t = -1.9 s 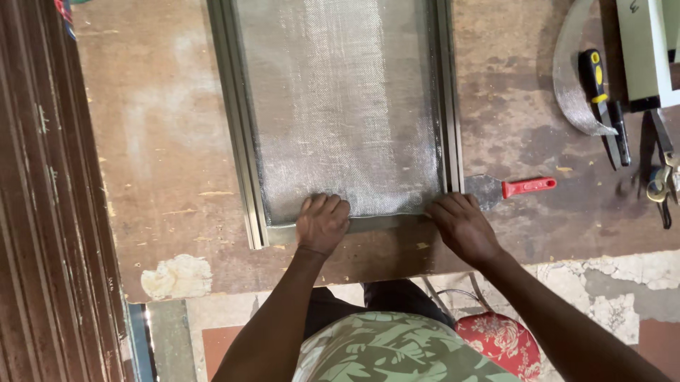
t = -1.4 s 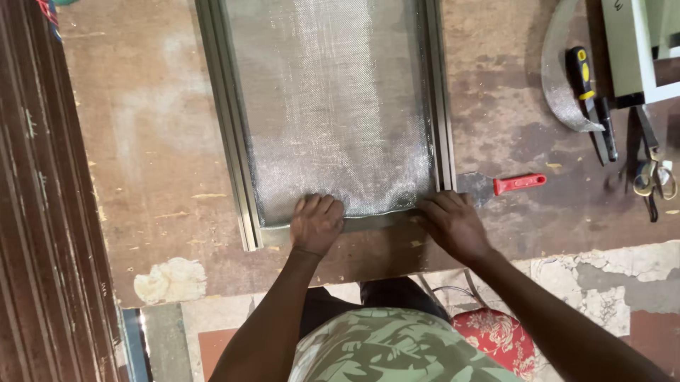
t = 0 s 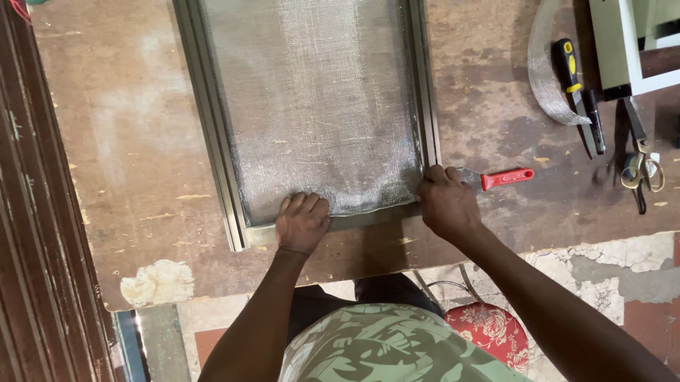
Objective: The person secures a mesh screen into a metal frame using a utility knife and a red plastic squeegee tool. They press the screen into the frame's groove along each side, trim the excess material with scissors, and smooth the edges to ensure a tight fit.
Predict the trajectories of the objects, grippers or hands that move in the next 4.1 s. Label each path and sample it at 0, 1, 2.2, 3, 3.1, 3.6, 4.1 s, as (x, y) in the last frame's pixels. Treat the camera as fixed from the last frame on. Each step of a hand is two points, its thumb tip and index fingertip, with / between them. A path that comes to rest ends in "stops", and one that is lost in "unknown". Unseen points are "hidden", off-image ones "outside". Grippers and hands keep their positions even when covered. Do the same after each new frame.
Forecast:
red-handled putty knife: (488, 181) (488, 181) (488, 181) (488, 181) (481, 168) (378, 185) (328, 183)
left hand: (325, 216)/(323, 211) (324, 213)/(323, 210) (345, 232)/(330, 202) (369, 206)/(360, 190) (369, 206)/(360, 192) (350, 205)/(337, 196) (357, 214)/(341, 194)
right hand: (424, 198)/(424, 197) (432, 190)/(433, 191) (431, 172)/(431, 160) (509, 127)/(514, 131) (485, 135)/(503, 136) (444, 96)/(443, 88) (378, 145)/(372, 141)

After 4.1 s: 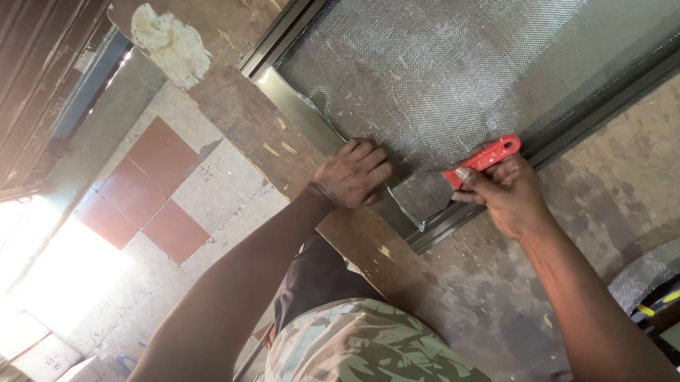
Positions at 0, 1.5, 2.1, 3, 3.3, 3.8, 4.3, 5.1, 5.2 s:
red-handled putty knife: (455, 176) (451, 155) (440, 156) (424, 162) (443, 166) (445, 150) (356, 184) (424, 175) (424, 177)
left hand: (379, 195)/(389, 167) (382, 197)/(388, 177) (377, 197)/(388, 163) (379, 195)/(388, 160) (380, 194)/(387, 159) (380, 195)/(389, 158) (386, 191)/(393, 153) (385, 188)/(393, 159) (385, 188)/(391, 160)
right hand: (464, 170)/(463, 161) (461, 166)/(463, 154) (454, 169)/(460, 153) (436, 165)/(439, 150) (473, 175)/(480, 163) (456, 151)/(457, 128) (414, 179)/(406, 170) (469, 150)/(474, 140) (455, 155)/(458, 146)

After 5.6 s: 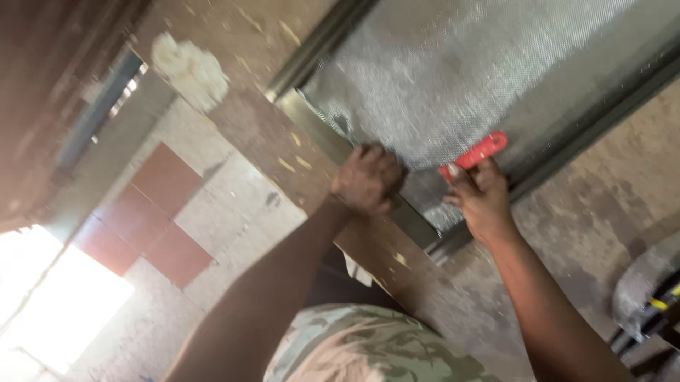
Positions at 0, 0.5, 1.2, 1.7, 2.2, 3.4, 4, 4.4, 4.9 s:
red-handled putty knife: (448, 171) (417, 136) (418, 133) (375, 104) (366, 89) (387, 138) (352, 148) (345, 149) (339, 136)
left hand: (391, 201)/(395, 167) (341, 161)/(347, 138) (332, 149)/(347, 122) (330, 58)/outside (318, 50)/outside (309, 51)/(339, 2) (302, 60)/(338, 10) stops
right hand: (456, 165)/(461, 158) (422, 131)/(426, 127) (419, 127)/(424, 122) (373, 100)/(379, 92) (371, 86)/(378, 82) (389, 138)/(392, 140) (351, 151)/(352, 151) (345, 152)/(347, 152) (335, 135)/(333, 136)

